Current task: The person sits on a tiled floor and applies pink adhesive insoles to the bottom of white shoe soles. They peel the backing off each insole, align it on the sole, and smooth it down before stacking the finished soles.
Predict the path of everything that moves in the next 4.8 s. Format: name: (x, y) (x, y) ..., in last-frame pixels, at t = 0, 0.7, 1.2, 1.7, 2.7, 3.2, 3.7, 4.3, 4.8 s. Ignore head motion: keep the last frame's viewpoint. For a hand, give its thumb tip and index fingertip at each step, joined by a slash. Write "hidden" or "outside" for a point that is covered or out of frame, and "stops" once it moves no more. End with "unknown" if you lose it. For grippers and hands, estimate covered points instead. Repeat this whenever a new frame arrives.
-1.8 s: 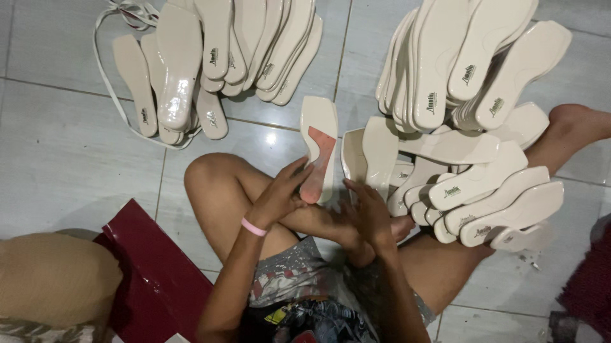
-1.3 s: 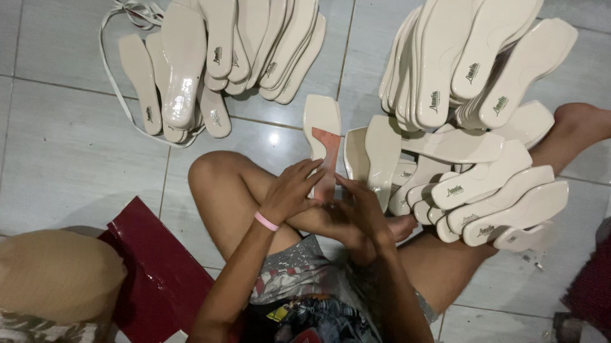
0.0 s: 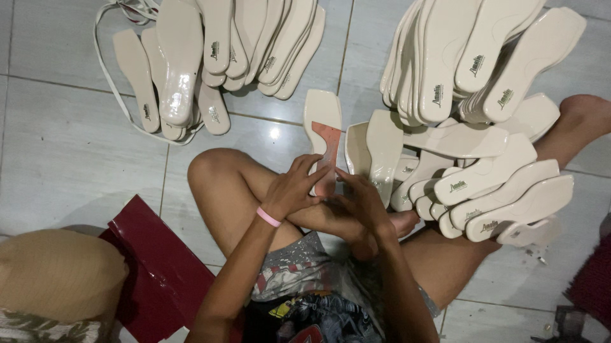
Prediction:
orange-pink template: (327, 159) (327, 156) (326, 157) (331, 158) (318, 147) (325, 156) stops
cream shoe sole: (323, 143) (323, 143) (323, 143) (323, 143) (378, 163) (390, 169) stops
left hand: (319, 200)/(329, 166) (316, 200)/(326, 171) (315, 200)/(323, 173) (322, 196)/(325, 159) (315, 180)/(307, 153) (316, 198)/(326, 158) (317, 200)/(330, 163) stops
right hand: (337, 197)/(339, 169) (341, 154)/(333, 151) (331, 142)/(325, 136) (342, 172)/(343, 170) (390, 199)/(393, 196) (343, 196)/(348, 172) (332, 196)/(338, 168) stops

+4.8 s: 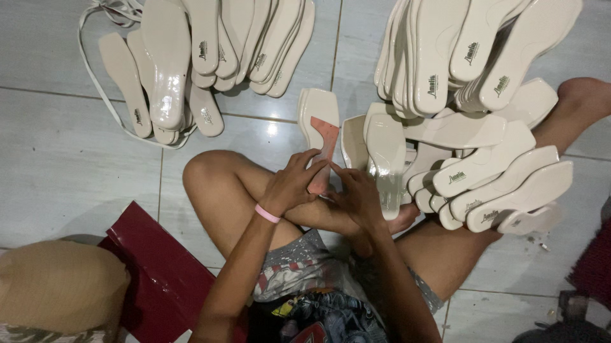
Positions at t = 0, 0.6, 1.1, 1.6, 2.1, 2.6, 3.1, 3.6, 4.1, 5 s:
orange-pink template: (325, 154) (325, 153) (325, 147) (324, 151) (320, 152) (313, 147) (310, 155) (314, 154) (315, 153) (322, 153)
cream shoe sole: (322, 143) (322, 143) (322, 143) (322, 143) (322, 143) (329, 154) (378, 160) (383, 165) stops
left hand: (314, 196)/(326, 162) (317, 192)/(325, 164) (318, 190)/(322, 167) (315, 193)/(318, 171) (325, 183)/(316, 167) (314, 168)/(302, 149) (313, 196)/(312, 153) (313, 198)/(319, 156) (315, 199)/(315, 153) (315, 195)/(322, 154)
right hand: (327, 194)/(332, 161) (365, 160)/(367, 154) (345, 149)/(337, 150) (333, 150)/(326, 148) (358, 146)/(349, 141) (335, 175)/(340, 176) (353, 191)/(362, 177) (325, 189)/(327, 174) (328, 189)/(329, 180) (324, 191)/(328, 165)

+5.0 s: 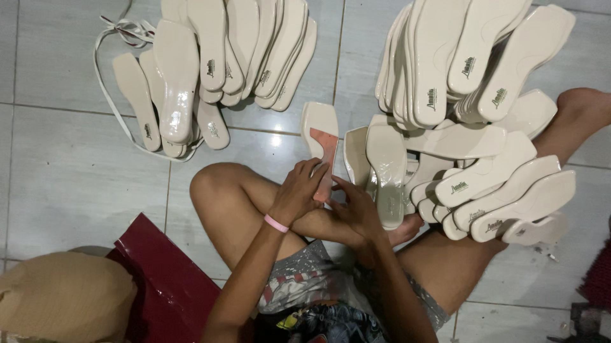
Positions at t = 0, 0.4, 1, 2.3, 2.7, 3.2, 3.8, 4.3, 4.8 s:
orange-pink template: (327, 164) (326, 164) (326, 165) (326, 160) (324, 162) (313, 158) (324, 165) stops
cream shoe sole: (321, 153) (321, 153) (321, 153) (321, 153) (321, 153) (338, 162) (357, 164) stops
left hand: (320, 206)/(327, 165) (319, 206)/(328, 167) (319, 205)/(329, 170) (318, 194)/(322, 186) (325, 195)/(316, 168) (322, 186)/(306, 160) (319, 204)/(324, 165) stops
right hand: (329, 202)/(333, 175) (328, 202)/(333, 175) (328, 203)/(331, 176) (331, 152)/(327, 148) (350, 162)/(348, 155) (359, 188)/(364, 183) (337, 201)/(340, 181) (330, 200)/(333, 178) (331, 200)/(332, 178)

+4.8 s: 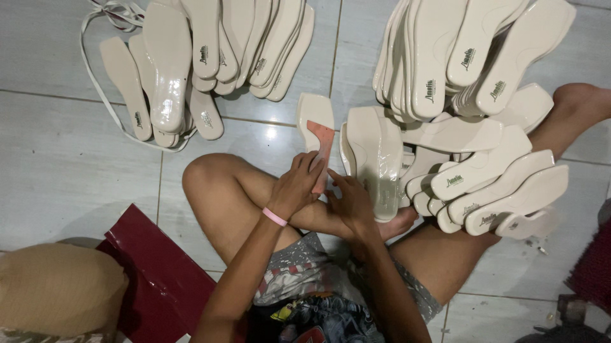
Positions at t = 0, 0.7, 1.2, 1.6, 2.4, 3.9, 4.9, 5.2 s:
thin marking pen: hidden (327, 144) (333, 138) (338, 134) hidden hidden hidden (344, 150)
cream shoe sole: (316, 144) (316, 144) (316, 144) (316, 144) (378, 156) (386, 159) stops
left hand: (316, 195)/(322, 160) (314, 193)/(321, 163) (314, 192)/(318, 169) (324, 193)/(315, 165) (325, 191)/(300, 151) (313, 193)/(323, 162) stops
right hand: (327, 192)/(329, 170) (341, 149)/(333, 148) (330, 148)/(324, 145) (342, 140)/(335, 137) (386, 188)/(401, 178) (330, 194)/(331, 167) (334, 181)/(335, 160) (354, 149)/(347, 150)

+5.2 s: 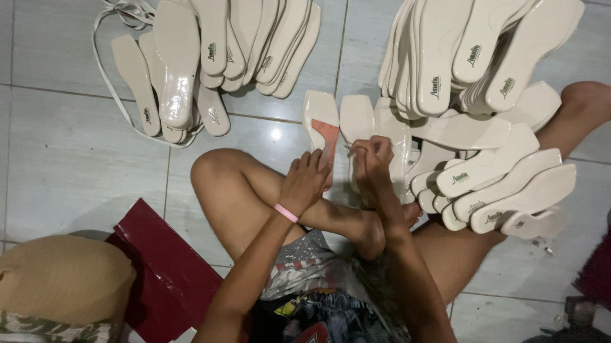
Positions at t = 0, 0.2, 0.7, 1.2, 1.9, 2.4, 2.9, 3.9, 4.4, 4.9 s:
thin marking pen: (351, 149) (329, 146) hidden hidden hidden hidden hidden hidden hidden hidden
cream shoe sole: (321, 141) (321, 141) (321, 141) (321, 141) (343, 149) (360, 145) stops
left hand: (323, 184)/(327, 162) (323, 182)/(327, 169) (323, 181)/(325, 171) (331, 180)/(321, 157) (324, 163)/(308, 145) (319, 193)/(322, 149) (318, 189)/(321, 151) (318, 185)/(323, 151) (319, 185)/(324, 151) (316, 178)/(322, 154)
right hand: (361, 147)/(354, 149) (345, 148)/(336, 145) (338, 146)/(332, 146) (352, 145)/(348, 144) (366, 166)/(368, 161) (343, 192)/(347, 170) (335, 187)/(336, 164) (330, 186)/(331, 161) (331, 186)/(331, 161) (352, 160)/(349, 154)

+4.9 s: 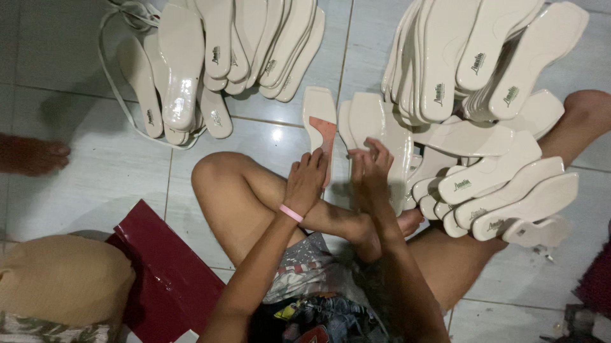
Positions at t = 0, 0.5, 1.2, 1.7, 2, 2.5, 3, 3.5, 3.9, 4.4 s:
orange-pink template: (326, 149) (326, 145) (326, 145) (309, 137) (327, 149) (321, 148) (328, 151) (329, 152) (327, 151) (324, 151)
cream shoe sole: (320, 137) (320, 137) (320, 137) (325, 142) (387, 156) (390, 151) stops
left hand: (318, 179)/(325, 155) (321, 180)/(322, 170) (329, 174)/(318, 156) (314, 163)/(307, 151) (332, 185)/(307, 147) (322, 191)/(325, 155) (320, 181)/(327, 158) (318, 182)/(329, 158) (319, 179)/(323, 157) (316, 184)/(322, 158)
right hand: (355, 162)/(352, 156) (335, 147)/(326, 147) (350, 145)/(349, 148) (332, 163)/(343, 158) (384, 186)/(400, 180) (347, 178)/(348, 159) (341, 189)/(336, 169) (336, 189)/(334, 170) (330, 186)/(333, 165) (330, 188)/(332, 164)

